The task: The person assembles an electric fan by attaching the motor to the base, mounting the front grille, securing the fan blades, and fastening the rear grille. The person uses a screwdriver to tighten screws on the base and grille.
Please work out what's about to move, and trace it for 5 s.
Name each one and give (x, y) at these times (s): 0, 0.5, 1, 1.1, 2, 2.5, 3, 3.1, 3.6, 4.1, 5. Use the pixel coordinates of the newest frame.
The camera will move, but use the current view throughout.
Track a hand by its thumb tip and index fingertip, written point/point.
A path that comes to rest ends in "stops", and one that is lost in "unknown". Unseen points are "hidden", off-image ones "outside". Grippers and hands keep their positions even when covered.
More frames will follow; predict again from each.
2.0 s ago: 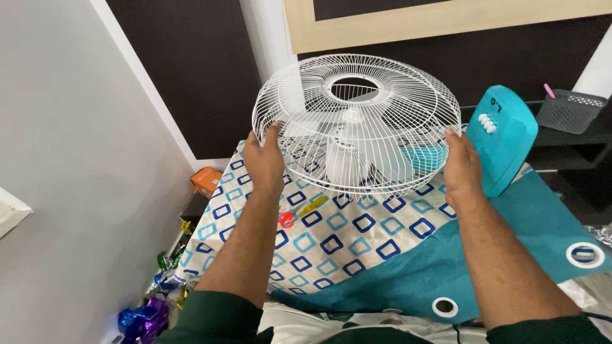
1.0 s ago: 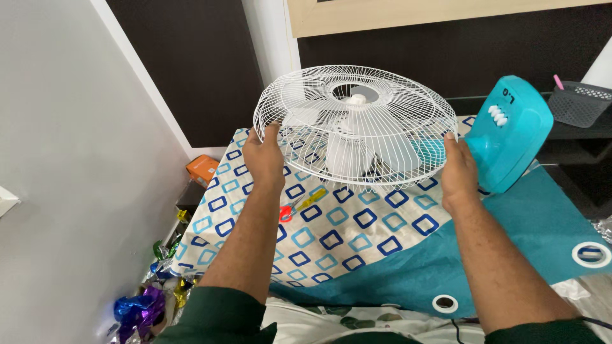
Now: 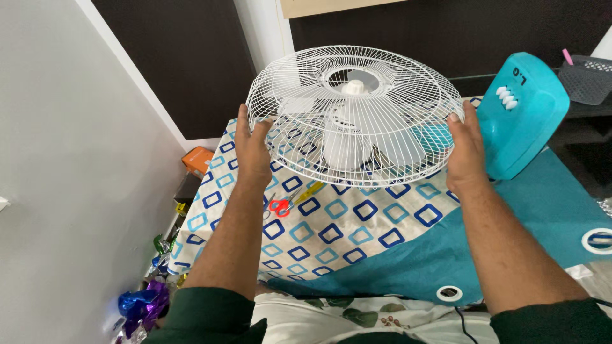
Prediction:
left hand: (268, 121)/(247, 104) (270, 115)/(248, 100) (270, 121)/(247, 106) (271, 121)/(247, 105) (266, 117)/(244, 104) (268, 119)/(245, 104) (265, 117)/(243, 101) (265, 117)/(243, 103) (262, 118)/(239, 107) (257, 120)/(236, 110) (295, 204)/(295, 200)
right hand: (452, 118)/(461, 102) (455, 117)/(464, 100) (450, 120)/(465, 103) (451, 120)/(465, 104) (459, 121)/(467, 109) (463, 119)/(464, 108) (462, 111)/(457, 100) (463, 112)/(454, 101) (465, 116)/(460, 106) (470, 119)/(463, 109) (374, 211)/(375, 197)

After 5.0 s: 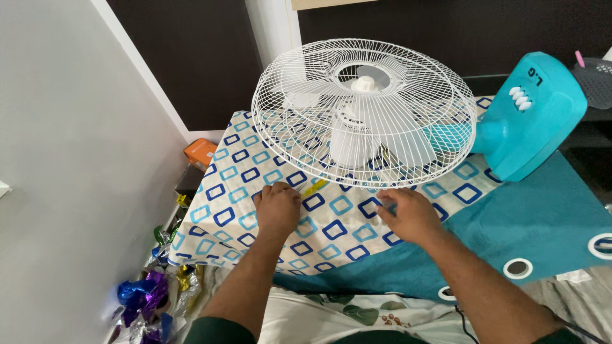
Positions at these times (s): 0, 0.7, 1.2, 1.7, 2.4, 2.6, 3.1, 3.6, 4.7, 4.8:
yellow screwdriver: (312, 190) (462, 198) (486, 193) (485, 204) stops
red-handled scissors: (286, 200) (286, 200) (288, 203) (290, 205) (266, 197) (223, 190) (216, 196) stops
small grey scissors: (270, 204) (270, 204) (270, 204) (270, 204) (270, 204) (270, 204) (270, 204) (239, 197) stops
left hand: (299, 199)/(298, 196) (376, 216)/(372, 196) (309, 204)/(306, 194) (297, 215)/(290, 204) (278, 207)/(265, 190) (238, 197)/(219, 187) (258, 216)/(252, 207) (247, 207)/(243, 200) (427, 239)/(424, 207) (437, 239)/(428, 199)
right hand: (378, 209)/(380, 195) (460, 210)/(464, 194) (468, 215)/(485, 195) (349, 237)/(351, 215) (288, 241)/(287, 213) (282, 243)/(280, 213) (282, 246)/(280, 217) (282, 244)/(285, 221) (469, 221)/(504, 208) (470, 225)/(496, 214)

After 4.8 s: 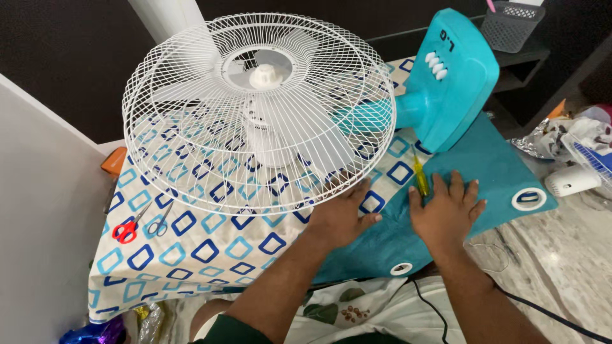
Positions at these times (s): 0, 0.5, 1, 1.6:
yellow screwdriver: (420, 174) (395, 177) (247, 212) (183, 216)
left hand: (381, 218)/(367, 177) (369, 217)/(363, 197) (250, 206)/(259, 203) (202, 223)/(188, 206)
right hand: (413, 192)/(435, 176) (396, 190)/(404, 184) (262, 228)/(261, 207) (300, 255)/(295, 231)

